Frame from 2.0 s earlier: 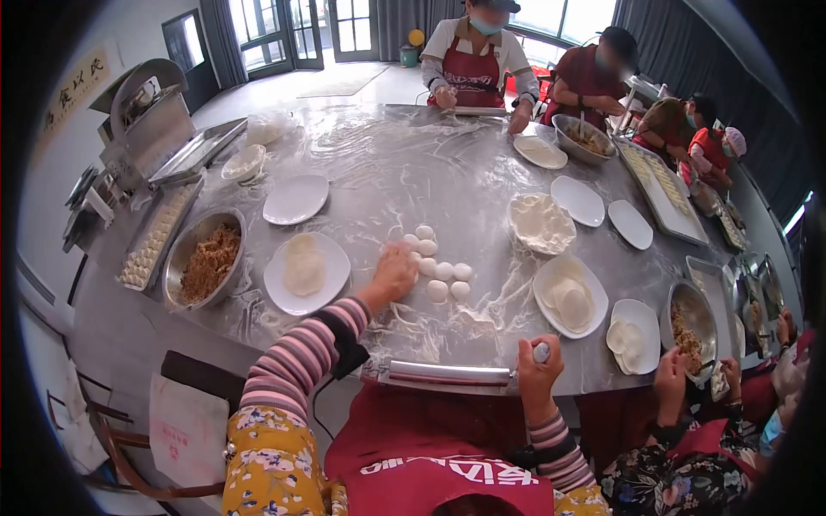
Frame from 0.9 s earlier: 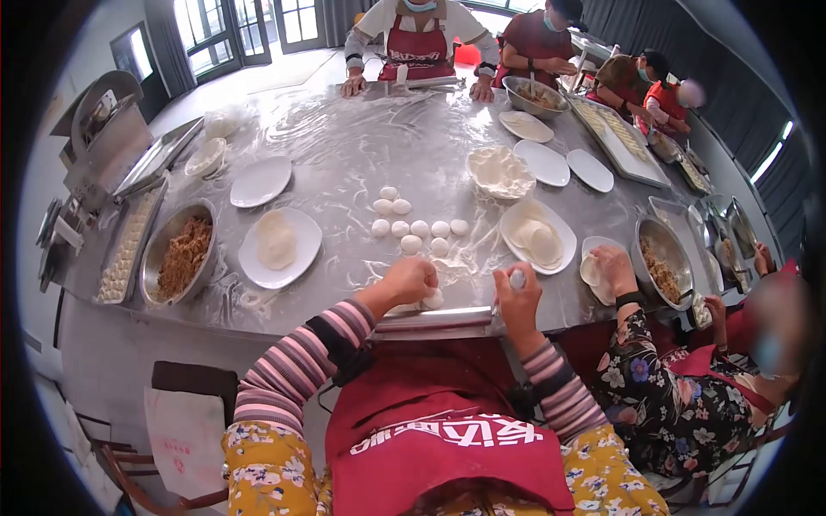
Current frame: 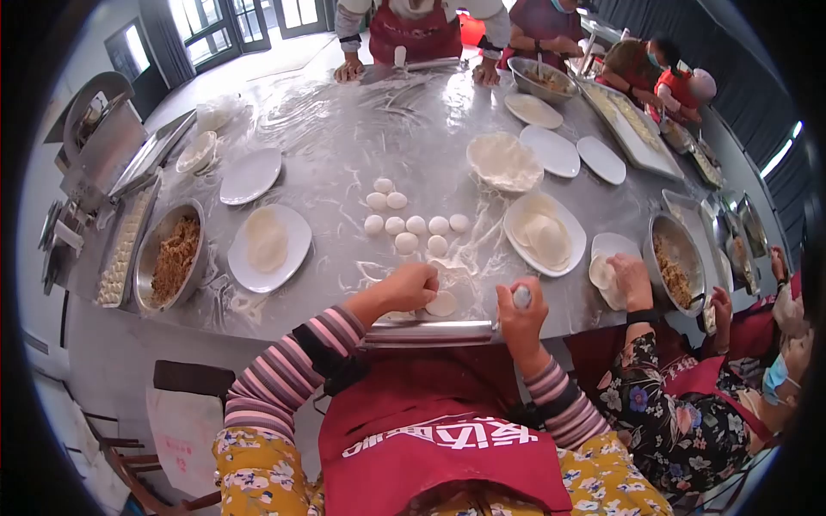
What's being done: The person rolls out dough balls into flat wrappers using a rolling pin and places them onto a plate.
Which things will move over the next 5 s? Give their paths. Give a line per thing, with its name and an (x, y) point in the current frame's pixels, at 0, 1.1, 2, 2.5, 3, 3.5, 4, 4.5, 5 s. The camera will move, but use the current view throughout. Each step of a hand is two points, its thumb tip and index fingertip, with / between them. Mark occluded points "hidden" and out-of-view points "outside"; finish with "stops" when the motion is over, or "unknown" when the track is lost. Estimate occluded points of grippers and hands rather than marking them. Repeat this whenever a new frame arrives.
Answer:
metal rolling pin with upright handle: (432, 332) (436, 302) (441, 301) (437, 299) (449, 331) (446, 332) (430, 309) (435, 324) (437, 302)
white dough piece: (439, 303) (452, 277) (455, 274) (447, 272) (526, 236) (547, 235) stops
white dough piece: (460, 223) (460, 223) (460, 223) (460, 223) (451, 246) (442, 269) (432, 293) (441, 307) (455, 277)
left hand: (430, 295)/(430, 294) (445, 286)/(438, 282) (447, 281)/(442, 282) (441, 282)/(439, 283) (527, 215)/(524, 217) (465, 227)/(462, 214) (433, 286)/(432, 282) (438, 297)/(434, 297) (443, 286)/(441, 283)
right hand: (497, 288)/(510, 286) (484, 243)/(498, 243) (487, 245)/(500, 247) (485, 237)/(499, 237) (498, 300)/(517, 298) (499, 297)/(514, 297) (486, 252)/(500, 254) (494, 277)/(507, 280) (487, 243)/(499, 242)

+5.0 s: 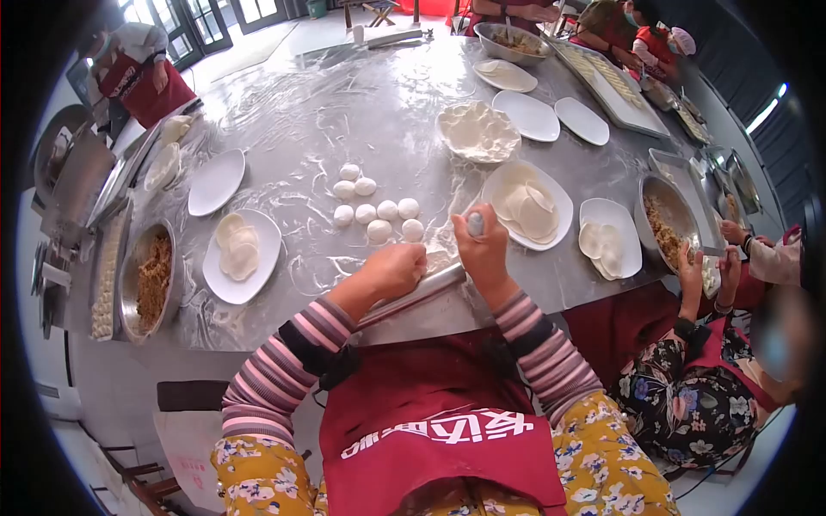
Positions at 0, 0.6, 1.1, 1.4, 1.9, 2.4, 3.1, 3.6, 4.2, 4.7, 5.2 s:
metal rolling pin with upright handle: (416, 293) (412, 307) (414, 309) (415, 292) (416, 293) (411, 294) (437, 326) (423, 323) (415, 297) stops
white dough piece: (435, 261) (430, 277) (431, 280) (434, 258) (434, 259) (424, 258) (530, 183) stops
white dough piece: (408, 208) (408, 208) (408, 208) (408, 208) (408, 208) (408, 208) (417, 244) (424, 273) (430, 266) (435, 260) (427, 267)
left hand: (422, 274)/(420, 270) (420, 276)/(418, 272) (422, 276)/(418, 274) (426, 274)/(421, 273) (424, 272)/(419, 272) (412, 274)/(410, 274) (433, 196)/(426, 181) (430, 260)/(423, 249) (431, 275)/(425, 271) (420, 275)/(421, 271) (420, 274)/(422, 272)
right hand: (463, 224)/(477, 222) (470, 240)/(484, 238) (473, 246)/(488, 246) (457, 221)/(473, 218) (458, 222)/(473, 222) (456, 220)/(473, 218) (485, 283)/(502, 280) (480, 277)/(498, 275) (465, 226)/(479, 226) (458, 223)/(472, 222) (467, 236)/(482, 235)

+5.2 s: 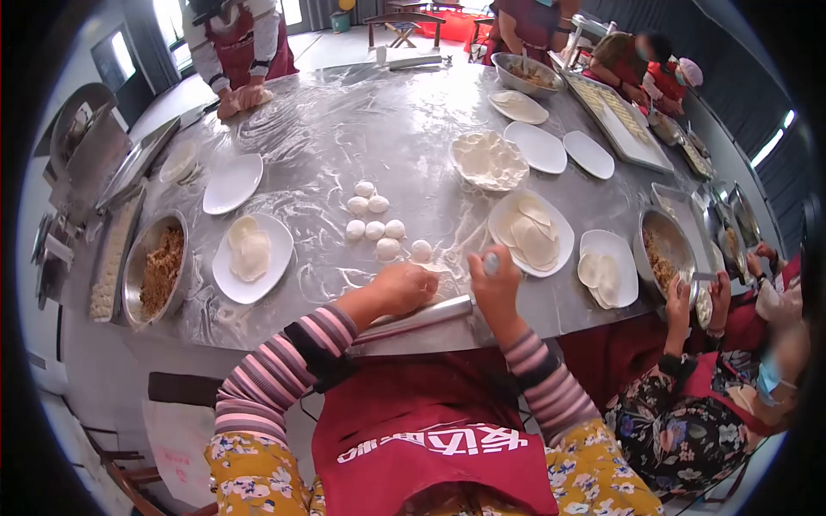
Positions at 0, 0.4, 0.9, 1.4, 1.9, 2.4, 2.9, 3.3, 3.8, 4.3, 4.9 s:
metal rolling pin with upright handle: (416, 319) (417, 313) (417, 321) (417, 321) (418, 320) (423, 322) (436, 338) (431, 341) (421, 329) (417, 342) (422, 326)
white dough piece: (431, 286) (441, 279) (439, 291) (436, 293) (434, 295) (424, 300) (548, 246) stops
white dough piece: (421, 252) (421, 252) (421, 252) (421, 252) (421, 252) (421, 252) (424, 257) (427, 262) (417, 302) (416, 307) (429, 295)
left hand: (424, 292)/(426, 291) (427, 287)/(427, 282) (428, 290)/(423, 290) (428, 290)/(420, 294) (423, 291)/(422, 291) (421, 304)/(415, 304) (485, 225)/(477, 215) (430, 259)/(422, 247) (419, 302)/(415, 298) stops
right hand: (471, 259)/(486, 259) (467, 250)/(482, 249) (474, 261)/(488, 262) (474, 260)/(487, 262) (473, 261)/(487, 260) (475, 266)/(491, 268) (484, 306)/(501, 306) (483, 299)/(499, 301) (473, 272)/(492, 270) (473, 296)/(492, 291) (469, 272)/(489, 268)

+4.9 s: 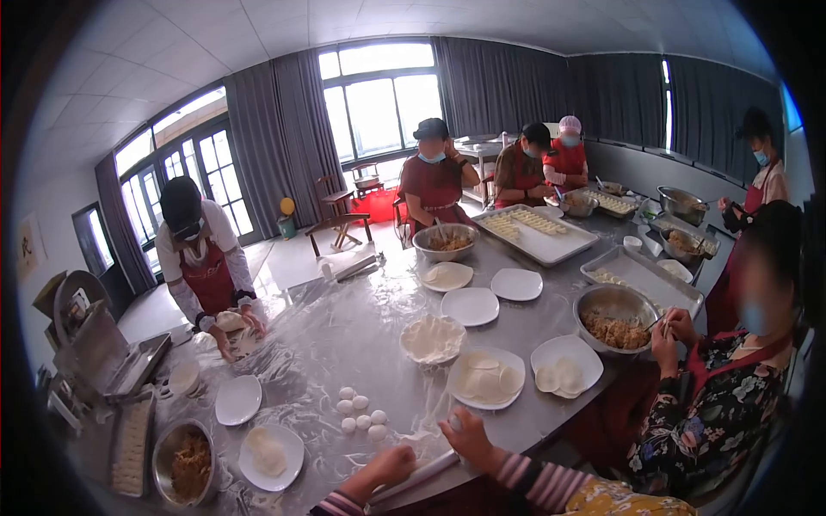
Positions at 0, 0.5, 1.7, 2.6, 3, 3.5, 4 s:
white dough piece: (418, 453) (419, 452) (419, 461) (414, 453) (455, 415) (477, 372) (477, 372)
left hand: (414, 463)/(410, 463) (413, 463)/(411, 461) (413, 459)/(410, 459) (409, 458)/(406, 460) (452, 396)/(451, 398) (390, 444)/(393, 432) (376, 437)/(373, 429)
right hand: (439, 427)/(452, 418) (435, 422)/(446, 415) (439, 427)/(451, 420) (428, 416)/(439, 409) (457, 446)/(468, 440) stops

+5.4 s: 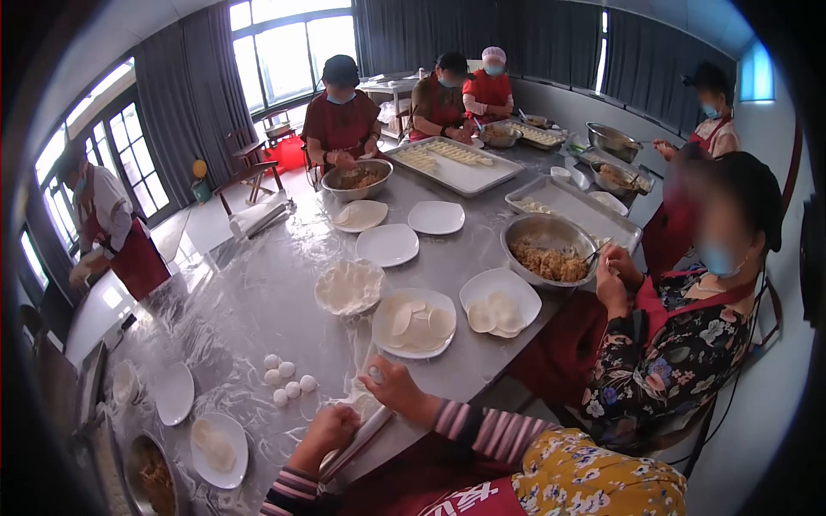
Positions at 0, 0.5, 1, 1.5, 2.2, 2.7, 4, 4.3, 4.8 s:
white dough piece: (357, 413) (358, 416) (362, 423) (362, 426) (365, 421) (367, 413) (401, 325) stops
white dough piece: (308, 383) (308, 383) (308, 383) (308, 383) (308, 383) (308, 383) (358, 420) (362, 409) (362, 425)
left hand: (357, 424)/(353, 423) (355, 422)/(353, 420) (355, 424)/(350, 423) (351, 421)/(348, 422) (356, 422)/(354, 422) (364, 408)/(362, 403) (351, 419)/(345, 415) (358, 416)/(355, 414) (353, 422)/(353, 418)
right hand: (361, 380)/(371, 368) (364, 382)/(374, 371) (373, 386)/(383, 381) (378, 385)/(386, 383) (369, 377)/(377, 374) (399, 413)/(409, 407) (365, 380)/(370, 376) (360, 373)/(368, 370) (369, 380)/(376, 380)

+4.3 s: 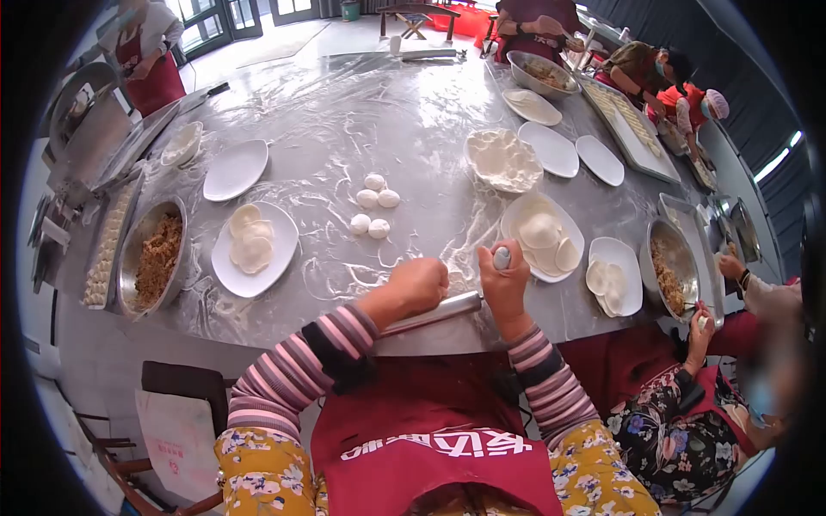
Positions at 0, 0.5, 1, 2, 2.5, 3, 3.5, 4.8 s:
metal rolling pin with upright handle: (429, 312) (427, 324) (425, 329) (434, 334) (425, 340) (428, 340) (424, 337) (430, 339)
white dough piece: (445, 286) (434, 301) (438, 303) (444, 298) (444, 296) (439, 297) (435, 305) (549, 236)
left hand: (443, 292)/(440, 287) (432, 294)/(434, 290) (429, 292)/(429, 288) (431, 291)/(427, 291) (432, 291)/(431, 287) (432, 287)/(429, 284) (431, 289)/(434, 286) (351, 203)/(353, 201)
right hand: (485, 251)/(497, 254) (490, 265)/(501, 270) (493, 279)/(506, 281) (497, 293)/(510, 292) (501, 292)/(511, 295) (497, 286)/(510, 289) (494, 284)/(508, 285) (495, 304)/(512, 305)

